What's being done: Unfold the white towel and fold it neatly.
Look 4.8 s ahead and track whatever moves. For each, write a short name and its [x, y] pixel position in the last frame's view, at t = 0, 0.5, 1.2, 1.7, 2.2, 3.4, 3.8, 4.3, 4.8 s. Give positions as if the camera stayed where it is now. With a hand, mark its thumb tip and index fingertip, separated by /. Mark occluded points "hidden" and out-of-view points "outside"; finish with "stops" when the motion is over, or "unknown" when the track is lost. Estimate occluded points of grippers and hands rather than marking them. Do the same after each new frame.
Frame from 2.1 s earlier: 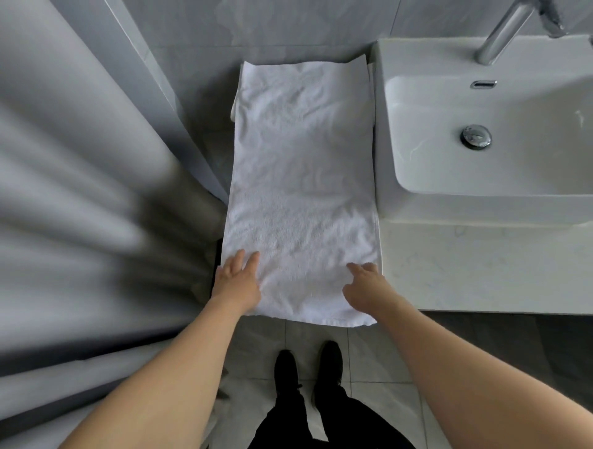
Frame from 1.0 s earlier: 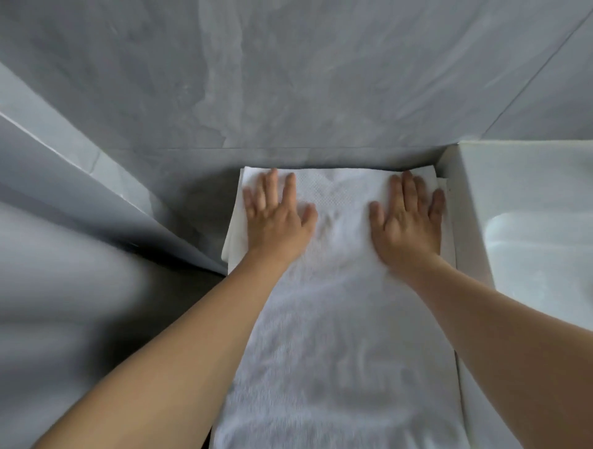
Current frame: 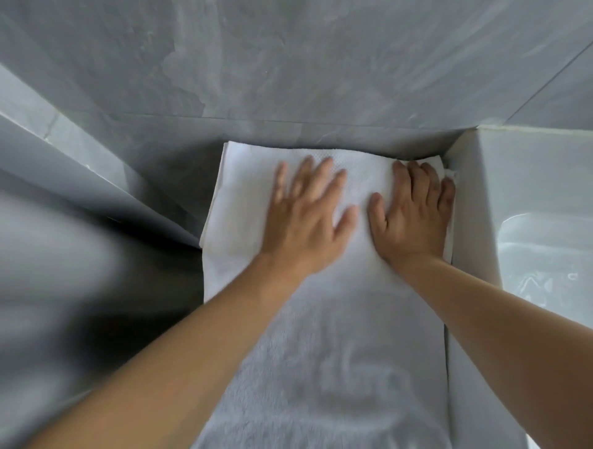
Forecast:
white hand towel: [326, 310] [329, 319] [327, 330] [322, 335] [320, 347] [319, 385] [321, 383] [318, 404] [316, 422]
left hand: [344, 209]/[334, 175] [308, 295]/[307, 252] [301, 307]/[302, 260] [297, 305]/[301, 262] [270, 358]/[262, 308] outside/[273, 427] outside/[265, 428] outside/[263, 423] outside
right hand: [378, 195]/[404, 166] [379, 195]/[404, 165] [380, 205]/[406, 171] [346, 333]/[352, 286] [349, 333]/[353, 287] [344, 414]/[352, 364] [355, 430]/[364, 378] outside outside

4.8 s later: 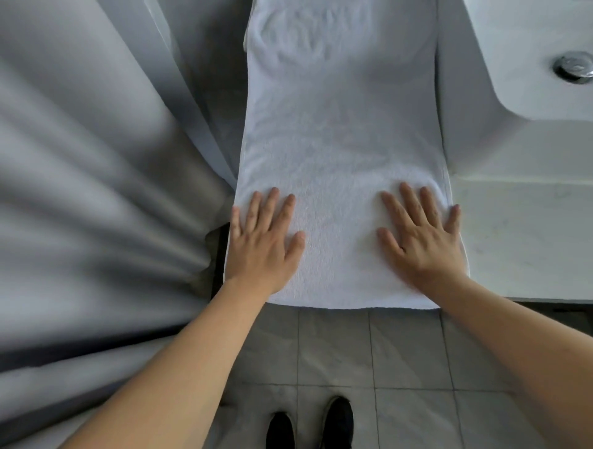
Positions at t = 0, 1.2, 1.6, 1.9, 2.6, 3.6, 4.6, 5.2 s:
white hand towel: [343, 134] [356, 134] [369, 85] [353, 54] [350, 28] [346, 50] [347, 49] [346, 57]
left hand: [298, 230]/[286, 192] [257, 278]/[252, 279] [238, 206]/[235, 200] [242, 120]/[247, 109] outside outside outside [343, 18]/outside
right hand: [386, 228]/[390, 191] [436, 295]/[439, 300] [512, 209]/[502, 208] [479, 94]/[467, 73] outside outside outside [384, 15]/outside

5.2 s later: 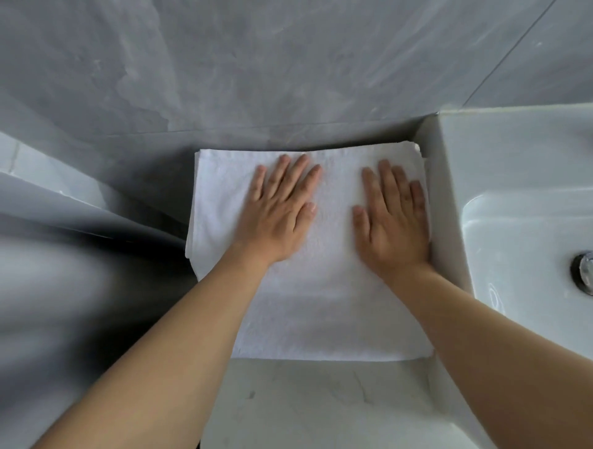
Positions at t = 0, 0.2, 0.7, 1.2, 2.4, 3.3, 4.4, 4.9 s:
left hand: [310, 204]/[312, 167] [310, 203]/[312, 166] [258, 207]/[245, 167] [311, 336]/[317, 297] [258, 346]/[269, 299] [201, 264]/[198, 268] [200, 266]/[199, 266] [251, 363]/[262, 302]
right hand: [362, 205]/[373, 170] [360, 206]/[371, 171] [358, 206]/[382, 170] [354, 319]/[358, 280] [361, 354]/[343, 310] [338, 348]/[339, 306] [340, 344]/[335, 304] [384, 349]/[365, 308]

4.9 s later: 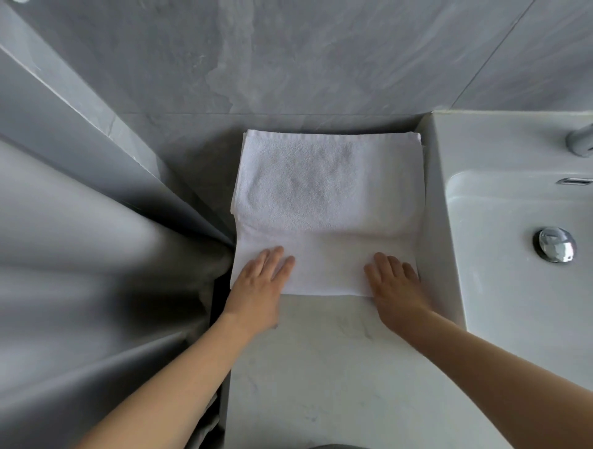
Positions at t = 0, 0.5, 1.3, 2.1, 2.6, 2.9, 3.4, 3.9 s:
white hand towel: [329, 213] [329, 194] [337, 172] [331, 173] [330, 175] stops
left hand: [275, 303]/[288, 253] [248, 226]/[241, 234] [257, 132]/[251, 142] [242, 166]/[237, 171] [305, 183]/[301, 153] [284, 177]/[271, 144] [283, 235]/[278, 207] [322, 322]/[315, 303]
right hand: [383, 295]/[370, 265] [407, 218]/[393, 211] [421, 139]/[422, 119] [398, 207]/[388, 166] [351, 167]/[360, 134] [355, 171]/[369, 142] [362, 257]/[372, 223] [389, 364]/[393, 325]

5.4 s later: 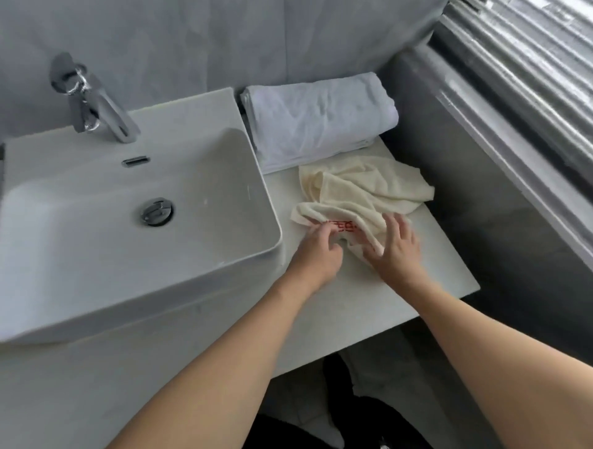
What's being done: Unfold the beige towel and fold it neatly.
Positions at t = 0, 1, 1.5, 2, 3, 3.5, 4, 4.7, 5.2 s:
beige towel with red print: [361, 194] [372, 191] [371, 190] [372, 193] [194, 345] outside outside outside outside
left hand: [333, 245]/[336, 229] [346, 207]/[339, 197] [346, 207]/[337, 197] [346, 208]/[339, 199] [166, 352]/[159, 354] outside outside outside outside
right hand: [363, 246]/[385, 214] [369, 222]/[378, 209] [368, 224]/[378, 216] [371, 218]/[376, 212] [251, 334]/[254, 315] outside outside outside outside

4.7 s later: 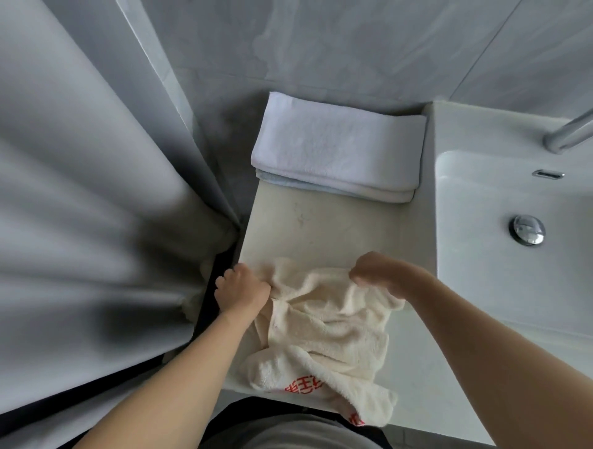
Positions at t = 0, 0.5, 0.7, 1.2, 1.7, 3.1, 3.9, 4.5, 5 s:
beige towel with red print: [320, 335] [327, 319] [320, 323] [322, 316] [315, 263] [321, 210] [323, 206] [323, 198] [327, 201]
left hand: [260, 284]/[241, 271] [266, 253]/[259, 254] [264, 256]/[261, 257] [257, 243]/[261, 248] [244, 153]/[243, 174] [274, 208]/[276, 220] [256, 203]/[256, 204] [236, 186]/[240, 186] [324, 160]/[329, 133]
right hand: [363, 279]/[360, 278] [368, 279]/[375, 286] [354, 276]/[363, 274] [371, 262]/[371, 255] [401, 169]/[403, 162] [386, 222]/[386, 221] [384, 198]/[393, 205] [403, 193]/[409, 188] [393, 202]/[375, 204]

